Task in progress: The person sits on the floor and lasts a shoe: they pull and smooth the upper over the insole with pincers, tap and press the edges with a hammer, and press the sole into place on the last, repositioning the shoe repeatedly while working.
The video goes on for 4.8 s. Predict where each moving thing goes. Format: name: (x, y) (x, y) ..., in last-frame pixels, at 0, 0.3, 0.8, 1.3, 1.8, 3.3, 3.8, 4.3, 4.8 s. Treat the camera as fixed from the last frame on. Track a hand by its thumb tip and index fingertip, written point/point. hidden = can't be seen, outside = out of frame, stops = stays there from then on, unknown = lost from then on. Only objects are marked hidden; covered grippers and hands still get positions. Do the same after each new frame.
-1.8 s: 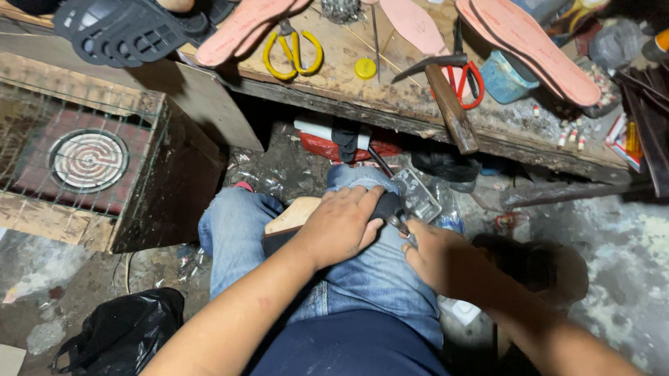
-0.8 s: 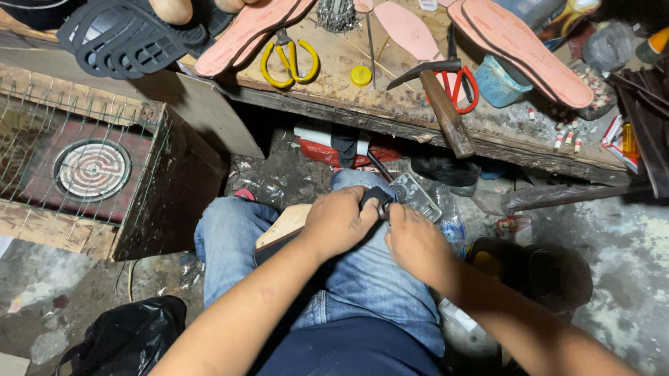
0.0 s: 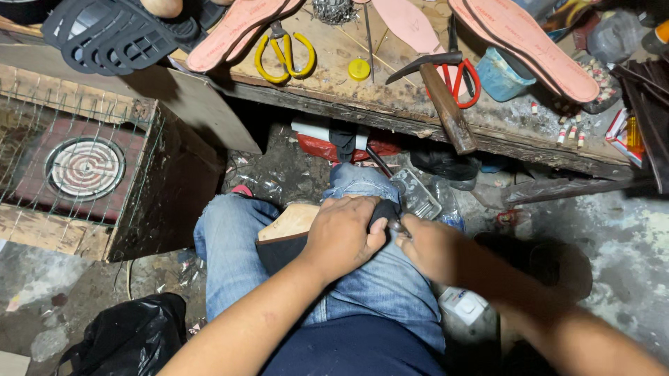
black shoe on a wooden last: (303, 234) (304, 232) (306, 232) (307, 234) (310, 238) (306, 234) (332, 214) stops
grey-handled pincers: (398, 228) (394, 221) (391, 227) (391, 230) (400, 238) (393, 241) (373, 266) (388, 277) (388, 277)
wooden-handled hammer: (443, 98) (443, 98) (443, 98) (443, 98) (443, 98) (443, 98) (443, 98) (439, 95) (444, 198)
left hand: (382, 224)/(378, 203) (383, 216)/(374, 211) (383, 218)/(382, 207) (383, 223)/(384, 205) (388, 236)/(386, 207) (381, 232)/(384, 207) (377, 206)/(369, 198) (375, 214)/(381, 207) (373, 213)/(368, 206)
right hand: (402, 244)/(409, 234) (400, 234)/(404, 229) (390, 240)/(400, 234) (392, 239)/(402, 234) (400, 254)/(414, 245) (376, 267)/(384, 267) (366, 292)/(380, 271) (434, 129)/(459, 99) (441, 219)/(430, 211)

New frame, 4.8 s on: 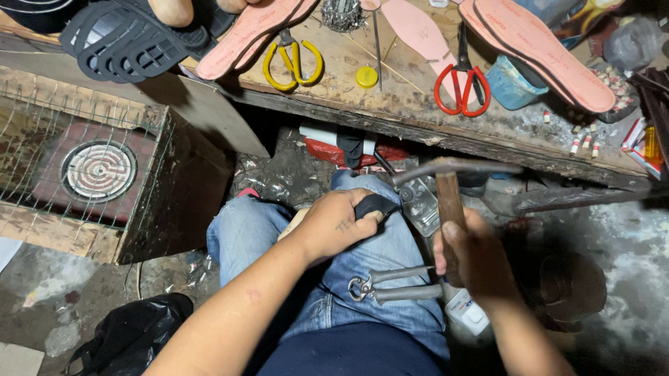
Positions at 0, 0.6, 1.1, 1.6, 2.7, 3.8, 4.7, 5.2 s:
black shoe on a wooden last: (340, 221) (342, 220) (323, 237) (327, 235) (300, 206) (271, 212) (235, 235) (198, 231)
wooden-handled hammer: (451, 209) (421, 218) (553, 228) (424, 226) (430, 227) (278, 271) (334, 256) (410, 113)
left hand: (378, 222)/(373, 214) (351, 235)/(345, 195) (345, 234)/(352, 205) (349, 231)/(348, 199) (299, 209)/(279, 161) (265, 211)/(258, 201) (251, 248)/(224, 203) (187, 223)/(144, 187)
right hand: (448, 229)/(436, 220) (414, 236)/(420, 219) (470, 235)/(469, 236) (432, 246)/(441, 239) (414, 252)/(420, 234) (319, 208)/(314, 203) (347, 261)/(347, 233) (414, 132)/(430, 93)

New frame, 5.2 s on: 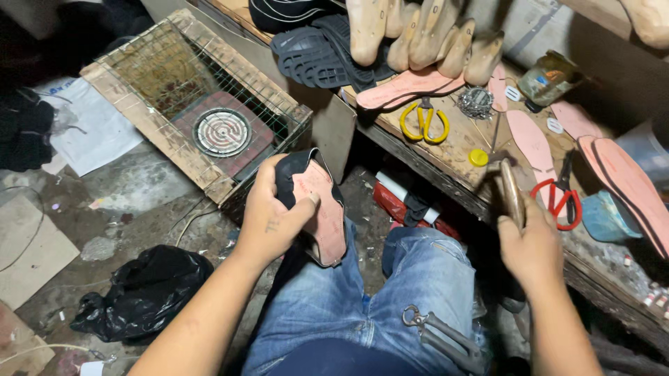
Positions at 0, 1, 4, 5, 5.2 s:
black shoe on a wooden last: (316, 207) (389, 217) (210, 160) (179, 199) (152, 226)
grey-handled pincers: (439, 336) (439, 336) (439, 336) (439, 336) (441, 289)
wooden-handled hammer: (512, 198) (520, 187) stops
left hand: (313, 197)/(298, 157) (357, 255)/(358, 212) (204, 179)/(190, 179) (184, 196)/(159, 199) (162, 249)/(139, 245)
right hand: (501, 216)/(527, 192) (366, 243)/(368, 220) unknown

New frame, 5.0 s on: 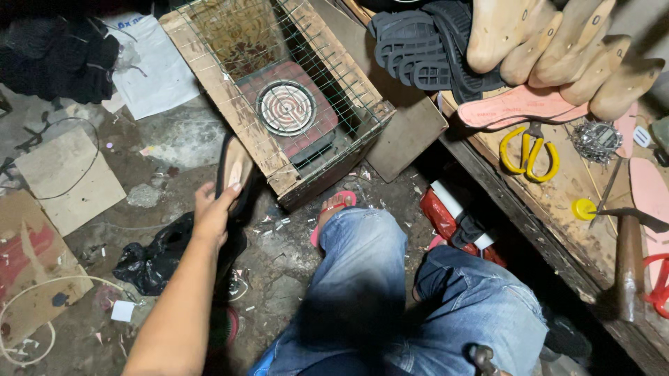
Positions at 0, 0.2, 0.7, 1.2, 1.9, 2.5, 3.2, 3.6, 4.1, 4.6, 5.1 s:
black shoe on a wooden last: (234, 178) (205, 201) (403, 248) (358, 267) (380, 300) (413, 310) (423, 297) (431, 283) (463, 291) (415, 261) (427, 287)
grey-handled pincers: (483, 361) (502, 348) (503, 269) (420, 333) outside outside (446, 317) (483, 345) (523, 332) (446, 279) (451, 332)
left hand: (241, 177)/(214, 172) (212, 229)/(188, 216) (335, 320)/(347, 242) (377, 272)/(366, 232) (383, 317)/(404, 290) (429, 335)/(444, 301) (438, 322)/(449, 282) (432, 296)/(449, 262) (467, 311)/(494, 277) (430, 279)/(441, 236) (436, 299)/(442, 264)
right hand: (481, 354)/(480, 338) (484, 350)/(480, 329) (437, 259)/(452, 226) (384, 327)/(383, 299) outside/(398, 358) outside/(407, 335) (409, 304)/(406, 295) (452, 342)/(440, 302) (495, 335)/(504, 289) (420, 272)/(441, 258) (437, 354)/(446, 310)

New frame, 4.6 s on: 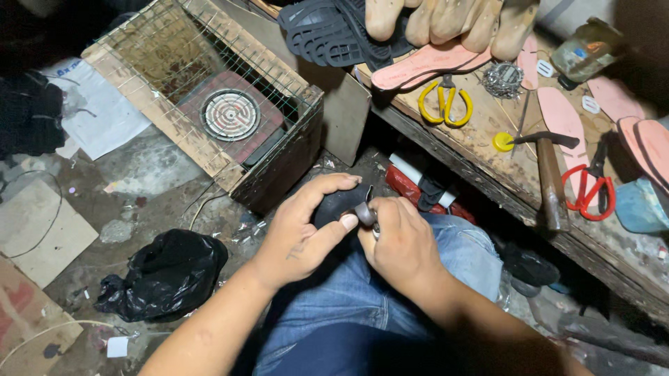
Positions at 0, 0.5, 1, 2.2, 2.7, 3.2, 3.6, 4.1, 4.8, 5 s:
black shoe on a wooden last: (337, 209) (346, 226) (351, 223) (353, 224) (356, 229) (357, 235) (353, 231) (352, 226) (360, 231) (363, 233)
grey-handled pincers: (367, 218) (374, 256) (383, 252) (377, 258) (387, 253) (373, 278) (378, 256) (365, 252) (377, 261) (384, 261)
left hand: (353, 221)/(353, 182) (352, 233)/(357, 205) (354, 233)/(351, 203) (352, 235)/(354, 216) (361, 245)/(360, 222) (357, 250)/(363, 221) (352, 245)/(350, 222) (350, 239)/(350, 216) (357, 247)/(351, 225) (362, 251)/(355, 230)
right hand: (363, 226)/(374, 207) (384, 289)/(386, 251) (381, 272)/(380, 236) (373, 283)/(367, 245) (383, 268)/(396, 253) (370, 312)/(367, 281) (382, 284)/(376, 248) (352, 259)/(367, 247) (380, 289)/(376, 261) (391, 289)/(387, 260)

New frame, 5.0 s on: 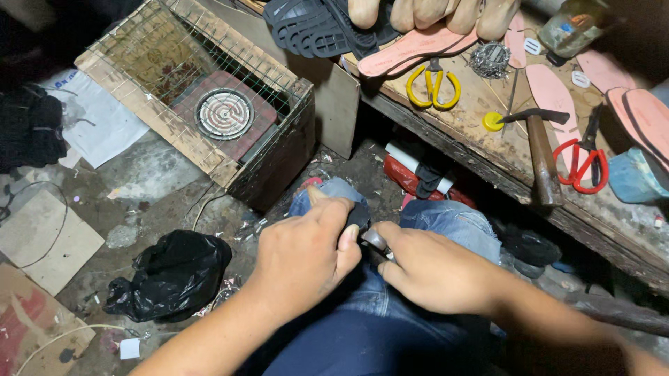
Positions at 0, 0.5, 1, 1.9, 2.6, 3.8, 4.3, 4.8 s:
black shoe on a wooden last: (353, 215) (339, 209) (335, 216) (360, 215) (372, 234) stops
grey-handled pincers: (377, 243) (353, 232) (359, 251) (362, 234) (366, 286) (367, 267) (380, 277) (357, 261)
left hand: (353, 233)/(345, 213) (337, 217)/(343, 196) (334, 227)/(335, 210) (345, 215)/(342, 199) (349, 232)/(353, 217) (353, 235)/(354, 219) (355, 241)/(355, 222) (351, 244)/(349, 222)
right hand: (386, 269)/(381, 243) (348, 250)/(361, 233) (352, 281)/(339, 262) (356, 257)/(370, 234) (352, 287)/(343, 280) (358, 285)/(362, 261) (363, 274)/(358, 258) (361, 287)/(370, 265)

